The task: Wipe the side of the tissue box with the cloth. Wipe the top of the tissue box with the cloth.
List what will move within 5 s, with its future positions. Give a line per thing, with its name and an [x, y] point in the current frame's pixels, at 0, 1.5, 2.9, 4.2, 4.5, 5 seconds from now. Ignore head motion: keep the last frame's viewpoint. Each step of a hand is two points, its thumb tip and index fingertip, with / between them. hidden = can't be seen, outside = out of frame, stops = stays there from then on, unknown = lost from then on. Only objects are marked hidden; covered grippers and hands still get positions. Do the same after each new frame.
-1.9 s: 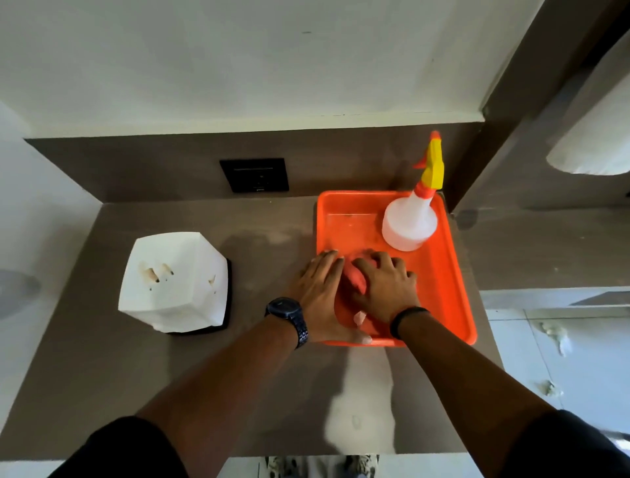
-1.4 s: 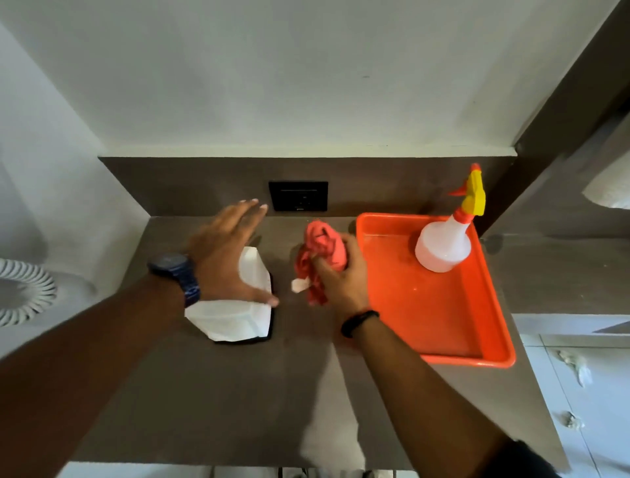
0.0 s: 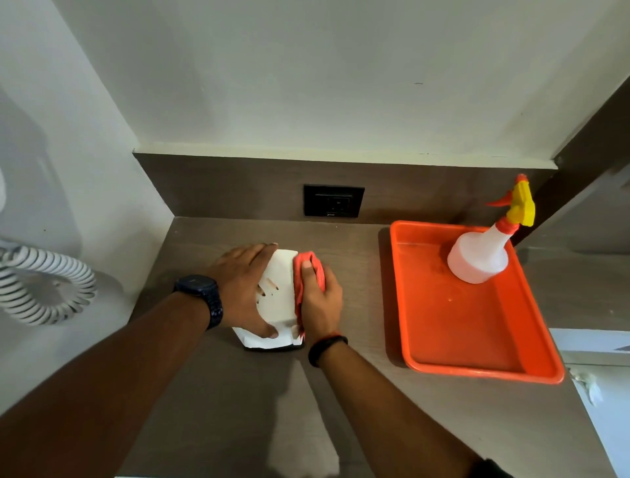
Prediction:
red cloth: [306, 281] [300, 275] [303, 270] [270, 265] [276, 270] [283, 272]
left hand: [279, 332]/[276, 240] [278, 333]/[275, 241] [279, 333]/[275, 242] [264, 333]/[227, 226] [264, 333]/[232, 225] [267, 331]/[235, 228]
right hand: [303, 259]/[295, 263] [300, 252]/[297, 250] [302, 251]/[295, 249] [238, 279]/[246, 266] [255, 283]/[264, 266] [262, 279]/[268, 267]

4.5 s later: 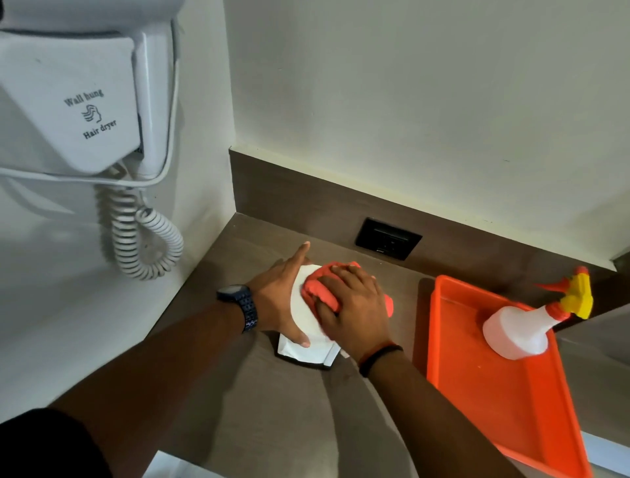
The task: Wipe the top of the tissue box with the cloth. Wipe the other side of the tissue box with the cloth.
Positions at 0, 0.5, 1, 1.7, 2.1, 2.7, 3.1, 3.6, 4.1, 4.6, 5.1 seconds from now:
red cloth: [340, 290] [345, 293] [349, 294] [339, 294] [345, 293] [362, 301] [358, 310] [361, 310] [357, 297] [353, 290] [357, 294]
left hand: [311, 345]/[307, 238] [312, 344]/[306, 241] [309, 342]/[307, 242] [310, 342]/[306, 244] [313, 344]/[308, 245] [335, 346]/[337, 256] [336, 348]/[335, 262] [336, 346]/[336, 264] [333, 345]/[335, 261] stops
right hand: [314, 296]/[320, 283] [320, 294]/[323, 284] [326, 286]/[328, 280] [306, 302]/[305, 299] [311, 296]/[312, 293] [365, 283]/[362, 276] [361, 291]/[355, 286] [360, 291]/[355, 283] [361, 282]/[353, 274] [360, 275]/[351, 271] [362, 277]/[349, 276]

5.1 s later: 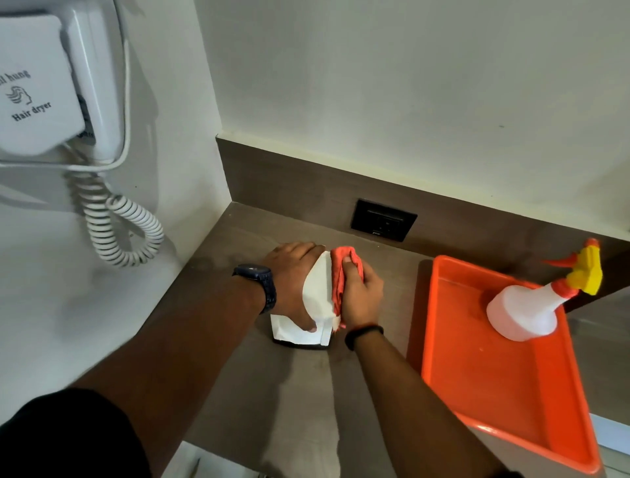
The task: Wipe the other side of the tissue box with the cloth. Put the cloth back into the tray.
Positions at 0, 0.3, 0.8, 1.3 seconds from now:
red cloth: [344, 276] [341, 311] [461, 307] [471, 366]
left hand: [317, 326]/[323, 245] [318, 328]/[321, 244] [380, 336]/[364, 244] [463, 409]/[459, 315]
right hand: [348, 259]/[336, 259] [350, 291]/[339, 284] [475, 288]/[461, 285] [445, 350]/[451, 333]

